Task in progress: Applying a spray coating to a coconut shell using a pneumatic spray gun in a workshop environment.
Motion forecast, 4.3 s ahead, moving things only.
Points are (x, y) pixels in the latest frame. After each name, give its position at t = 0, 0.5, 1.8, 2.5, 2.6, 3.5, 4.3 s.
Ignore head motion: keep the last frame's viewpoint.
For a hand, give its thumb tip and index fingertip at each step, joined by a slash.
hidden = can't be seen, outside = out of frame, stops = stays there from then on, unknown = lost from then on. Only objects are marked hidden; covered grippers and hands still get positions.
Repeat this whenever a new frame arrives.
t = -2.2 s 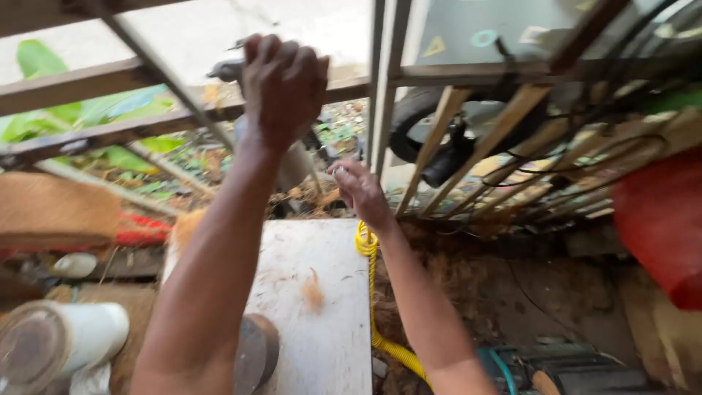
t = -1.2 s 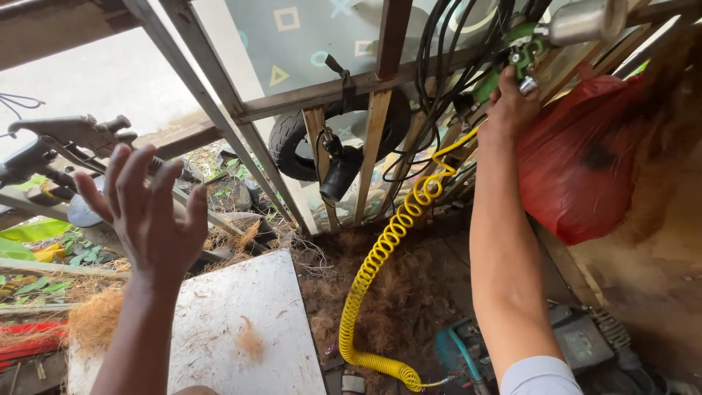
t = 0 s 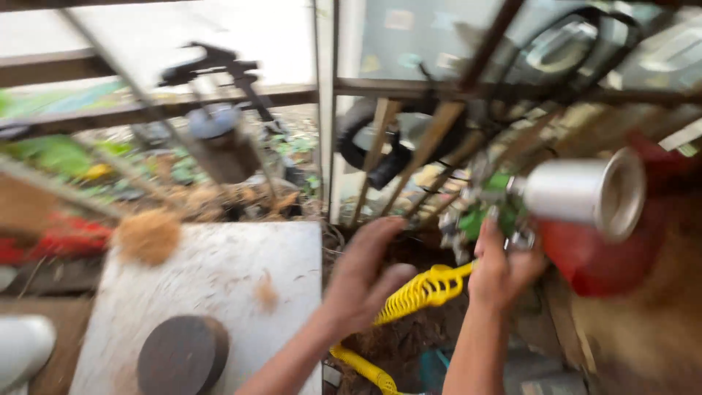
green spray gun with silver cup: (499, 203) (256, 312) hidden hidden hidden outside outside
yellow coiled air hose: (411, 296) outside outside outside outside outside outside
left hand: (409, 268)/(402, 224) (226, 385)/(214, 322) unknown
right hand: (491, 216)/(499, 228) (272, 326)/(283, 324) outside outside outside outside outside

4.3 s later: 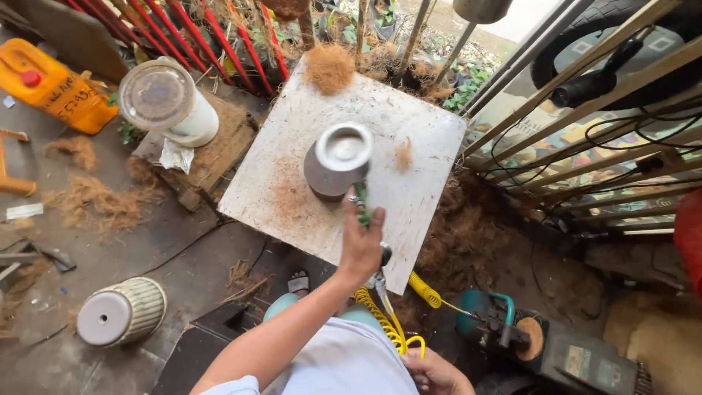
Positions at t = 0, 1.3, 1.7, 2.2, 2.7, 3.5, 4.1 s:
green spray gun with silver cup: (358, 197) (209, 135) (278, 90) (268, 58) (258, 49) (254, 27) (280, 29)
yellow coiled air hose: (389, 326) (152, 241) (199, 200) (202, 177) (186, 156) (187, 143) (204, 145)
brown coconut fibre pot: (286, 8) (286, 8) (286, 8) (286, 8) (286, 8) outside outside
left hand: (380, 205)/(360, 177) (189, 198)/(164, 119) (196, 160)/(201, 107) (185, 121)/(188, 93) (167, 94)/(179, 73) outside outside
right hand: (401, 358)/(408, 365) (202, 155)/(216, 135) (251, 94)/(269, 81) (247, 57)/(252, 62) (239, 46)/(243, 55) (231, 28)/(241, 42) (257, 28)/(264, 44)

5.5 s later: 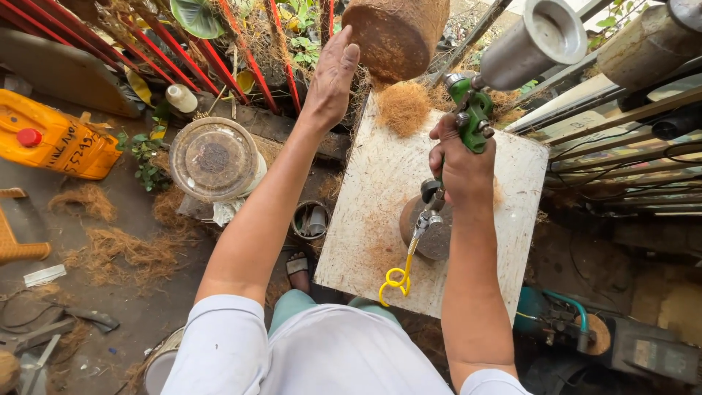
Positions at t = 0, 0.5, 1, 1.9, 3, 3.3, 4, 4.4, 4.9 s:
green spray gun with silver cup: (473, 112) (493, 118) (452, 133) (448, 140) (489, 128) (486, 140) (516, 120) (512, 117) (496, 125)
yellow coiled air hose: (396, 282) (403, 283) (405, 285) (402, 284) (405, 278) (411, 283) (436, 278) stops
brown coconut fibre pot: (395, 36) (398, 36) (416, 35) (419, 35) (425, 31) (420, 20) (412, 17) (409, 20) (406, 18)
left hand: (348, 51)/(349, 25) (349, 53)/(337, 27) (363, 43)/(363, 18) (365, 45)/(366, 22) (374, 45)/(362, 20) (407, 46)/outside (412, 11)/(349, 0) (405, 8)/outside (391, 2)/outside
right hand: (444, 115)/(437, 126) (469, 119)/(458, 133) (426, 135)/(420, 154) (424, 143)/(421, 154) (466, 126)/(456, 138) (467, 141)/(456, 139) (492, 124)/(472, 134) (488, 115)/(471, 135) (474, 122)/(464, 137)

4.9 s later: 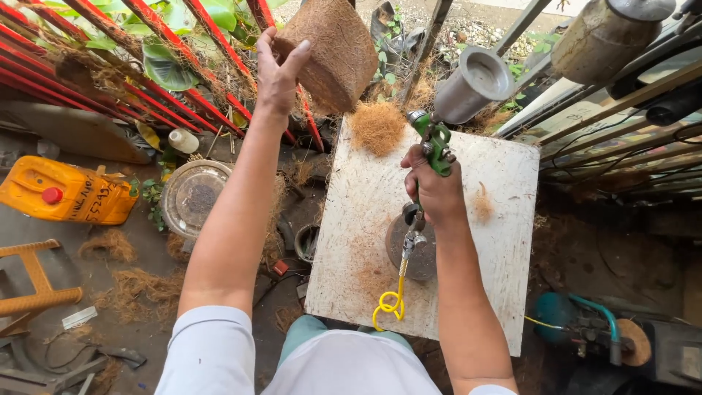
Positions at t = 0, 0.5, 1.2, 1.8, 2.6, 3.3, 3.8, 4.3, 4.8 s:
green spray gun with silver cup: (437, 146) (421, 158) (414, 134) (411, 116) (445, 172) (448, 187) (440, 184) (405, 220) (408, 214)
yellow coiled air hose: (389, 307) (389, 309) (386, 309) (374, 311) (386, 322) (379, 334) (373, 337) (364, 349) (366, 350)
brown coconut fibre pot: (328, 55) (325, 54) (341, 56) (339, 56) (338, 59) (342, 70) (359, 71) (297, 118) (292, 131)
left hand: (307, 45)/(276, 28) (297, 44)/(271, 26) (313, 55)/(288, 36) (312, 57)/(289, 39) (312, 74)/outside (322, 56)/(370, 10) (323, 87)/(363, 12) (260, 136)/(283, 107) (255, 156)/(279, 136)
right hand: (413, 146)/(407, 161) (401, 162)/(397, 173) (386, 139)/(380, 164) (381, 125)/(378, 141) (425, 172)/(417, 171) (428, 190)/(423, 187) (422, 190)/(415, 183) (382, 232)/(371, 232) (385, 216)/(376, 231)

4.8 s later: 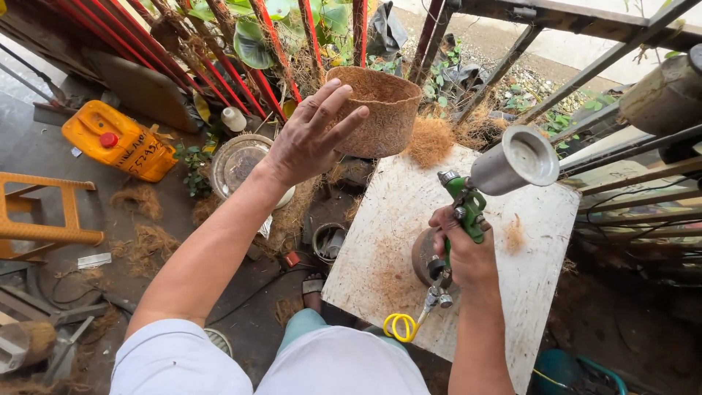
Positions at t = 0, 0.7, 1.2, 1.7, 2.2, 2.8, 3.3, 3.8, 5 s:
green spray gun with silver cup: (467, 208) (463, 205) (468, 177) (468, 178) (468, 187) (467, 198) (439, 219) (323, 254) (343, 258)
yellow coiled air hose: (400, 327) (397, 331) (394, 325) (395, 327) (393, 323) (393, 331) (386, 343) (342, 368) (359, 390)
brown coconut fibre pot: (374, 112) (369, 121) (389, 161) (397, 172) (393, 186) (393, 206) (327, 194) (244, 186) (249, 203)
left hand: (329, 130)/(368, 111) (334, 144)/(345, 122) (357, 192)/(383, 217) (353, 217)/(393, 232) (349, 189)/(333, 167) (356, 223)/(338, 186) (307, 231)/(270, 188) (247, 232)/(190, 187) (259, 251)/(197, 209)
right hand: (445, 205)/(430, 220) (442, 204)/(432, 207) (456, 172)/(446, 179) (441, 189)/(450, 186) (440, 195)/(452, 187) (447, 196)/(450, 195) (420, 219)/(414, 219) (305, 266)/(310, 271) (323, 267)/(335, 285)

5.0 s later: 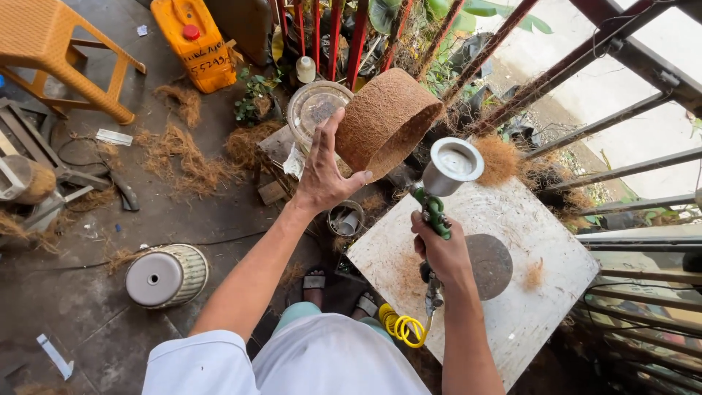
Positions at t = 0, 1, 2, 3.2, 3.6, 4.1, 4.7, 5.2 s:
green spray gun with silver cup: (433, 212) (490, 227) (508, 239) (523, 226) (515, 218) (511, 234) (525, 240) (470, 246)
yellow coiled air hose: (404, 328) (444, 355) (444, 355) (444, 343) (435, 335) (441, 336) (452, 341) (465, 352)
brown coconut fibre pot: (388, 124) (423, 167) (444, 186) (443, 188) (455, 206) (444, 223) (441, 188) (456, 159)
left hand: (369, 171)/(343, 108) (407, 207)/(374, 147) (405, 212)/(387, 175) (411, 225)/(379, 178) (413, 232)/(401, 201) (415, 212)/(394, 180) (411, 220)/(392, 155) (429, 213)/(402, 143)
right hand: (413, 212)/(412, 233) (475, 226)/(465, 245) (487, 234)/(475, 253) (504, 219)/(505, 220) (487, 219)/(502, 215) (485, 228)/(500, 219) (504, 237)/(496, 237) (450, 253)/(456, 272)

